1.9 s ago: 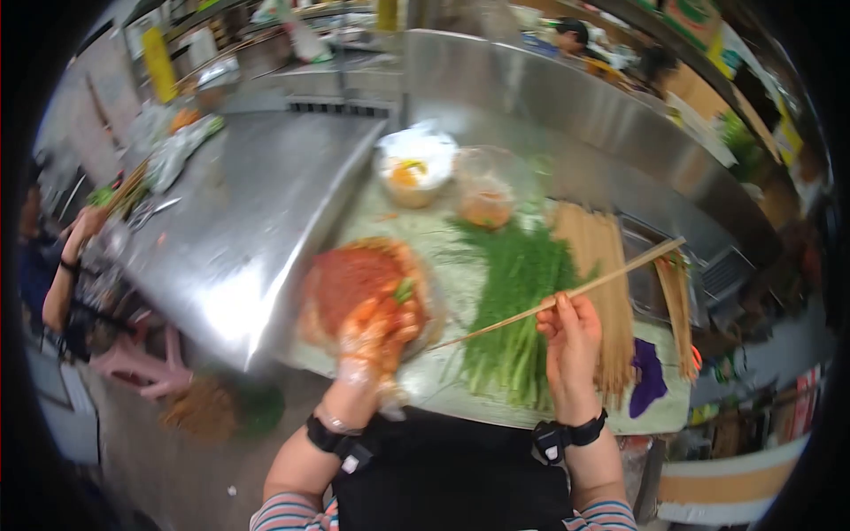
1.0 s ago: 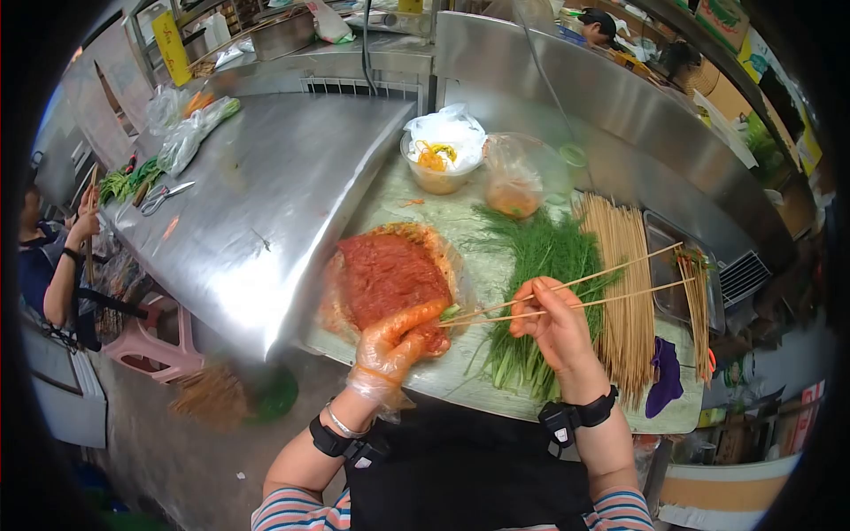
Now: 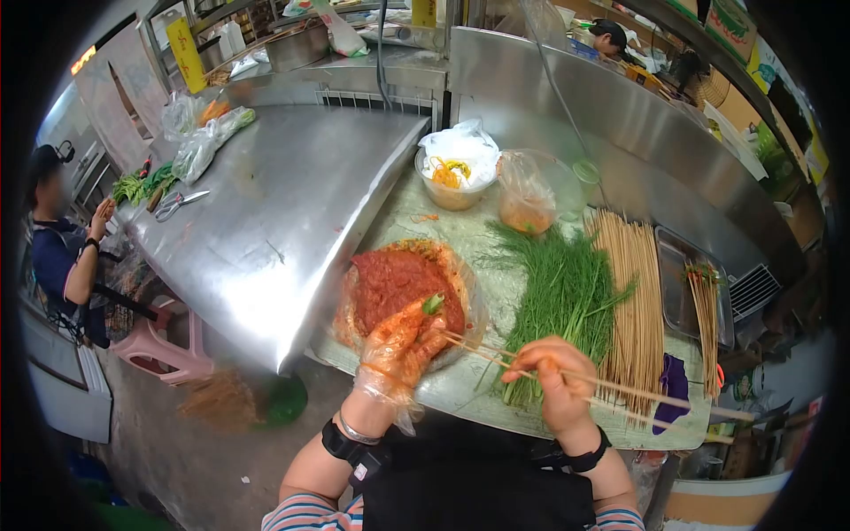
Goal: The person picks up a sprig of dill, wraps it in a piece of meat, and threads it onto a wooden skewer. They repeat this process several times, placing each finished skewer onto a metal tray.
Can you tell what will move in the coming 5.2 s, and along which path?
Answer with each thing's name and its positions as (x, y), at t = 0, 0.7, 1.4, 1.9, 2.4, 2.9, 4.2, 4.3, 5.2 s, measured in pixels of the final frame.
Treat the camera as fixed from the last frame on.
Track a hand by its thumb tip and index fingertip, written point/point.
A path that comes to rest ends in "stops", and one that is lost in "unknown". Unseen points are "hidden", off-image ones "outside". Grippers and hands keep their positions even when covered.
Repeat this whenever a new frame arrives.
pair of wooden skewers: (591, 390) (549, 433) (541, 439) (686, 315) hidden hidden hidden hidden hidden
meat roll with dill: (432, 311) (429, 305) (434, 308) (655, 233) hidden hidden hidden hidden hidden
dill sprig: hidden hidden hidden hidden hidden (616, 303) (525, 343) (521, 343) (502, 357)
left hand: (411, 318)/(421, 303) (408, 315)/(416, 299) (414, 321)/(417, 303) (388, 303)/(375, 266) (388, 297)/(377, 269) (384, 298)/(382, 276) (506, 379)/(508, 346) (503, 378)/(502, 350) (476, 366)/(475, 356)
right hand: (546, 359)/(524, 362) (486, 383)/(483, 375) (447, 357)/(449, 343) (697, 337)/(692, 324) (696, 309)/(691, 307) (622, 305)/(621, 296) (519, 352)/(517, 348) (514, 352)/(512, 349) (512, 376)/(504, 339)

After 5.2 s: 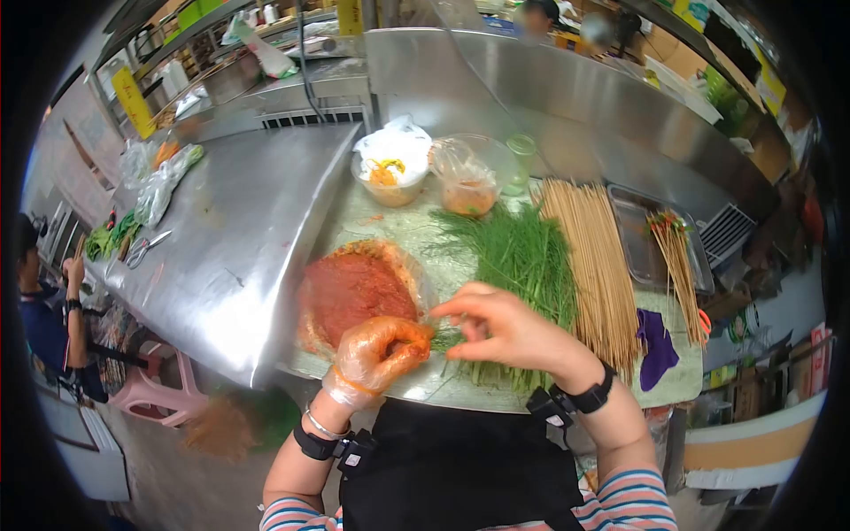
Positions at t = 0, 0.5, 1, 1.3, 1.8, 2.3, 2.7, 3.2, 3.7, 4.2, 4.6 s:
dill sprig: (442, 337) (429, 327) (446, 356) (457, 353) (459, 352) (457, 355) (401, 353) (411, 325) (382, 305) (384, 310) (360, 292)
piece of marinated meat: hidden hidden hidden hidden hidden (317, 265) (367, 322) (400, 338) (379, 318) (380, 324) (364, 308)
pair of wooden skewers: hidden hidden hidden hidden hidden hidden hidden hidden hidden (625, 230) (565, 286)
left hand: (420, 350)/(418, 340) (407, 340)/(409, 330) (378, 355)/(377, 337) (336, 291)/(335, 279) (354, 265)/(354, 254) (326, 265)/(328, 262) (373, 323)/(381, 313) (389, 335)/(392, 320) (369, 319)/(363, 308) (368, 325)/(363, 314) (344, 310)/(342, 294)
right hand: (455, 353)/(439, 319) (435, 339)/(430, 326) (457, 358)/(455, 351) (467, 356)/(467, 351) (471, 355)/(471, 351) (467, 355)/(468, 351) (425, 350)/(424, 340) (433, 330)/(433, 322) (602, 276)/(610, 273) (626, 246)/(631, 249) (581, 276)/(568, 273)

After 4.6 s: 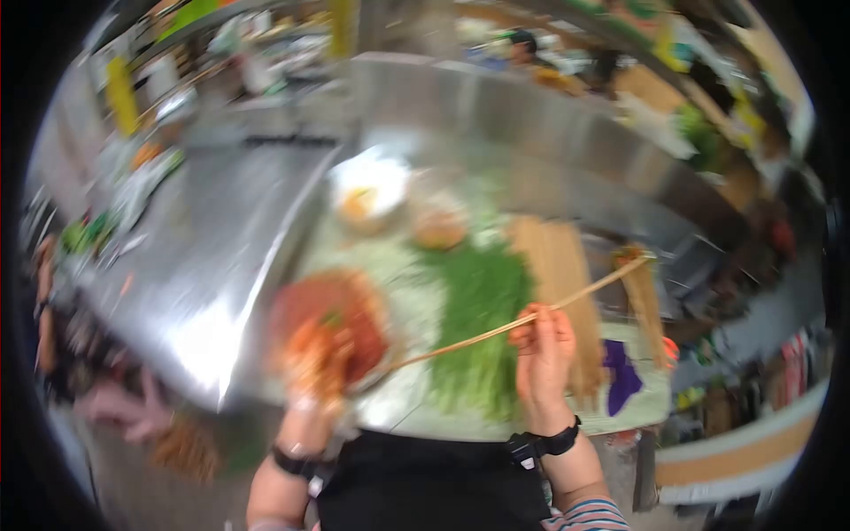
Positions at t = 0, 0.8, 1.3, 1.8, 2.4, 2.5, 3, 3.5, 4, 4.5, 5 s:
dill sprig: (331, 320) (369, 357) (377, 351) (370, 358) (338, 334) (337, 334) (339, 332) hidden hidden hidden hidden
piece of marinated meat: (335, 336) (362, 373) (366, 367) (362, 373) (342, 347) (342, 348) (342, 347) hidden hidden hidden hidden
pair of wooden skewers: (531, 319) (481, 326) (492, 322) (501, 308) (491, 395) (486, 413) (430, 440) (525, 362) (648, 291) hidden hidden
left hand: (315, 336)/(313, 320) (350, 367)/(356, 353) (357, 368)/(361, 345) (345, 364)/(361, 353) (318, 345)/(327, 331) (319, 347)/(328, 332) (325, 353)/(327, 335) (283, 326)/(271, 292) (298, 330)/(269, 297) (301, 328)/(289, 301) (300, 328)/(299, 310)
right hand: (546, 310)/(534, 307) (462, 316)/(441, 322) (463, 318)/(446, 326) (447, 314)/(431, 326) (428, 376)/(414, 375) (417, 387)/(407, 383) (380, 404)/(370, 392) (530, 352)/(518, 342) (664, 288)/(660, 283) (535, 312)/(533, 304) (538, 273)/(540, 259)

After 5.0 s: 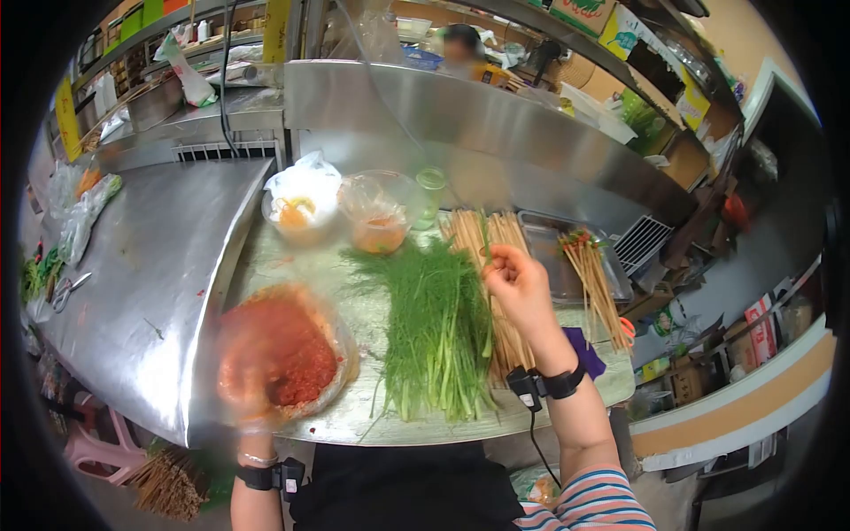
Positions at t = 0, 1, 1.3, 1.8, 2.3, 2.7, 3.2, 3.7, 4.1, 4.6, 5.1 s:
dill sprig: (487, 259) (491, 323) (463, 341) (402, 390) (370, 378) (368, 377) (359, 373) (359, 387) (374, 397) stops
left hand: (249, 355)/(247, 336) (250, 358)/(248, 339) (254, 355)/(253, 339) (400, 405)/(405, 390) (366, 385)/(370, 374) (344, 389)/(345, 372) (333, 380)/(336, 366) (293, 391)/(284, 368) (257, 375)/(253, 364) (287, 369)/(283, 357) (248, 341)/(258, 341)
right hand: (484, 274)/(485, 259) (506, 319)/(490, 322) (471, 338)/(466, 339) (415, 388)/(415, 381) (385, 382)/(386, 377) (390, 389)/(385, 366) (372, 377)/(365, 362) (374, 386)/(372, 378) (388, 396)/(387, 389) stops

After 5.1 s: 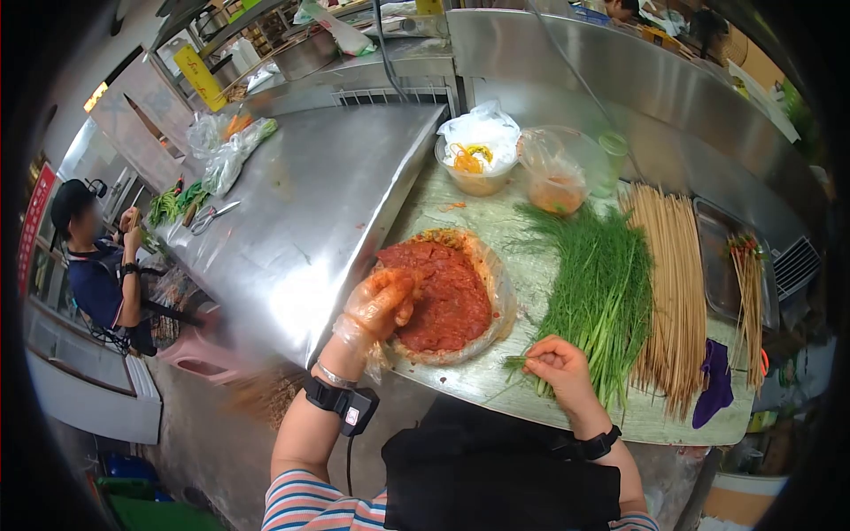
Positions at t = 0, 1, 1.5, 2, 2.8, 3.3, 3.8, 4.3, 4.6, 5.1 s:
dill sprig: (517, 362) (516, 365) (509, 367) (493, 366) (488, 331) (469, 317) (464, 313) (465, 310) (479, 325) (477, 339)
piece of marinated meat: (404, 283) (414, 293) (428, 299) (448, 313) (482, 347) (467, 333) (466, 330) (466, 327) (473, 344) (480, 353)
pair of wooden skewers: hidden hidden hidden hidden hidden hidden (706, 276) (601, 352) (630, 353) (637, 342)
left hand: (402, 280)/(414, 281) (405, 284)/(411, 291) (421, 302)/(428, 292) (441, 316)/(450, 304) (467, 343)/(473, 328) (452, 328)/(452, 314) (439, 332)/(449, 306) (443, 326)/(448, 305) (461, 343)/(463, 329) (470, 346)/(474, 326)
right hand: (531, 362)/(533, 356) (531, 364)/(533, 356) (524, 368)/(526, 359) (514, 371)/(512, 359) (570, 307)/(573, 298) (681, 294)/(688, 294) (719, 264)/(710, 266) (555, 358)/(544, 355) (621, 330)/(592, 338) (610, 321)/(582, 332)

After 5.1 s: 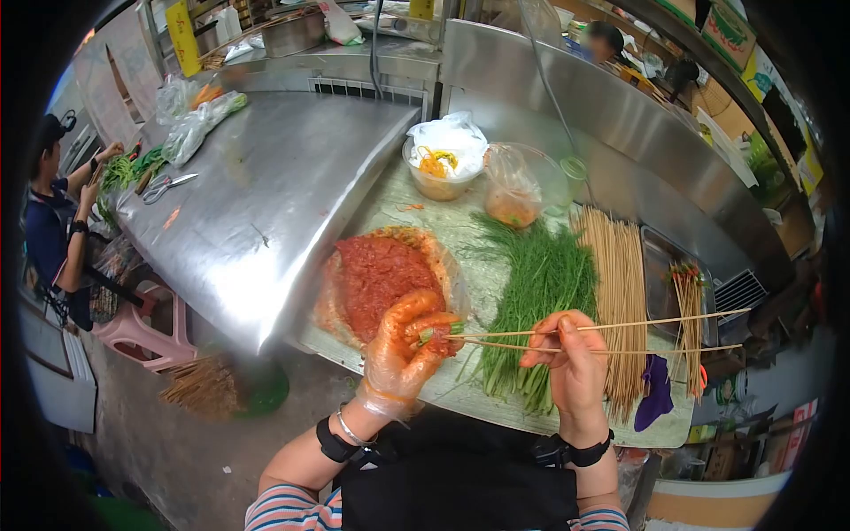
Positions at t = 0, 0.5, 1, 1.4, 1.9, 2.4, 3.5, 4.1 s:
dill sprig: (442, 332) (454, 326) (435, 308) (428, 297) (434, 300) (431, 298) (435, 302) (426, 310)
piece of marinated meat: (445, 345) (449, 342) (436, 324) (434, 311) (440, 312) (436, 312) (437, 316) (430, 314)
pair of wooden skewers: (596, 339) (601, 335) (596, 361) (550, 417) (536, 417) (552, 410) (566, 413) (558, 422)
left hand: (436, 338)/(440, 319) (429, 335)/(444, 314) (415, 322)/(427, 299) (409, 309)/(420, 292) (411, 315)/(426, 299) (411, 313)/(423, 294) (413, 318)/(426, 296) (401, 312)/(421, 296)
right hand: (572, 319)/(545, 328) (561, 315)/(539, 325) (572, 337)/(547, 339) (509, 381)/(500, 374) (500, 387)/(492, 378) (520, 380)/(502, 373) (522, 378)/(507, 371) (508, 371)/(495, 367)

